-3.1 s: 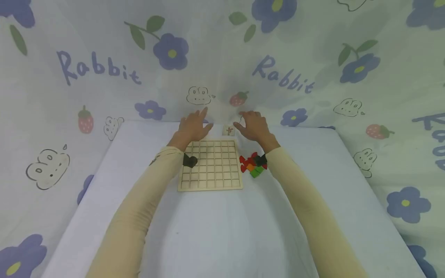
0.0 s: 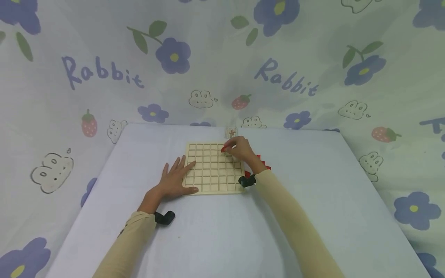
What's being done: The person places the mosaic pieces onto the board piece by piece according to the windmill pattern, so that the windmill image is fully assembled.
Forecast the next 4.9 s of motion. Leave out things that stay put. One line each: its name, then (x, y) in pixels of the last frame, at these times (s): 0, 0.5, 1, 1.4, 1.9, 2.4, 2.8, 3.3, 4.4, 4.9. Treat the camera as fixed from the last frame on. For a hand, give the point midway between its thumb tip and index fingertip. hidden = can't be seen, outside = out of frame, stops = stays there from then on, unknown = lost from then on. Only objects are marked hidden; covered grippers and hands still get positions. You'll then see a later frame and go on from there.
red quarter-circle mosaic piece: (224, 150) (214, 153) stops
red quarter-circle mosaic piece: hidden hidden hidden hidden hidden (258, 158) (258, 158) (258, 157) (230, 152) (219, 156)
right hand: (221, 148) (211, 152) (210, 153) (217, 151) (236, 154) (252, 155) (258, 162) (255, 160) (226, 153) (214, 157)

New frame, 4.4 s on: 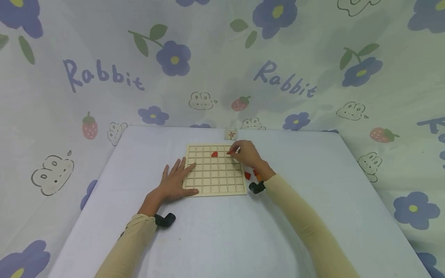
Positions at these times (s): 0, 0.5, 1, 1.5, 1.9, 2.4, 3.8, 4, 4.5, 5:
red quarter-circle mosaic piece: (230, 153) (219, 157) (215, 159) stops
red quarter-circle mosaic piece: (254, 164) (254, 164) (254, 164) (254, 164) (254, 164) hidden (248, 166) (246, 165) (246, 165) (237, 158)
right hand: (226, 154) (214, 158) (209, 162) (208, 162) (214, 160) (232, 159) (246, 166) (244, 167) (243, 167) (234, 160)

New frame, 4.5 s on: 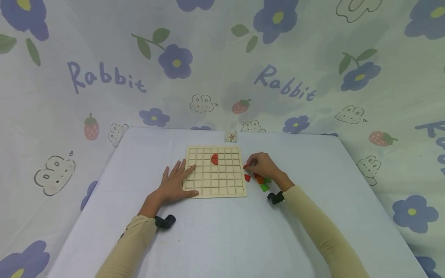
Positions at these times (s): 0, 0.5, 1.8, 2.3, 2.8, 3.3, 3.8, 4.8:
red quarter-circle mosaic piece: (246, 167) (238, 160) (224, 159) (221, 161) stops
right hand: (243, 169) (234, 162) (220, 157) (217, 160) (216, 164) (217, 165) (224, 162) (254, 175)

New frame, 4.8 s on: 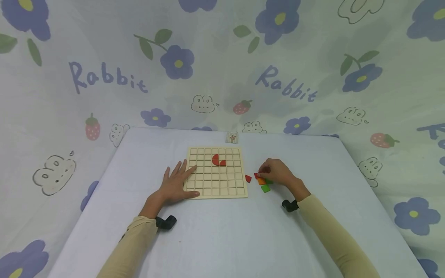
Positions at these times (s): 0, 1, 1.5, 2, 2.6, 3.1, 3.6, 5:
red quarter-circle mosaic piece: (262, 171) (262, 165) (253, 156) (247, 151) (238, 155) (231, 160) (229, 163) (230, 164)
right hand: (255, 175) (257, 168) (249, 155) (242, 151) (233, 158) (228, 160) (227, 166) (245, 169)

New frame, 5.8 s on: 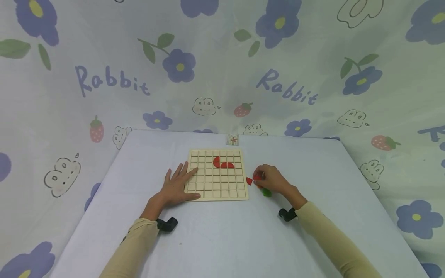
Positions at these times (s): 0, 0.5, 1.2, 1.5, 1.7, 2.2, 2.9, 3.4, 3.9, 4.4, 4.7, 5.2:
red quarter-circle mosaic piece: (257, 177) (255, 170) (238, 170) (231, 172) (227, 171) (224, 171) stops
right hand: (251, 181) (252, 173) (234, 171) (227, 173) (224, 172) (221, 171) (221, 174) (227, 173) (240, 174) (246, 181) stops

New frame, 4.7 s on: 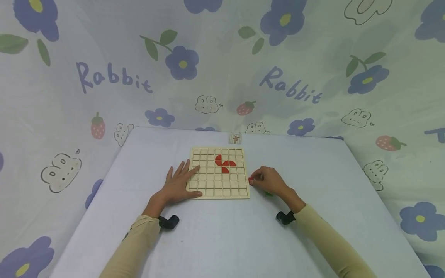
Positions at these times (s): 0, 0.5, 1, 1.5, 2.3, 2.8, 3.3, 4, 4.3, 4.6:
red quarter-circle mosaic piece: (251, 180) (253, 178) (253, 175) (251, 173) (248, 170) (240, 171) (233, 168) (228, 175) stops
right hand: (247, 182) (248, 183) (247, 178) (245, 176) (242, 173) (235, 173) (228, 172) (225, 175) (224, 176) (222, 177)

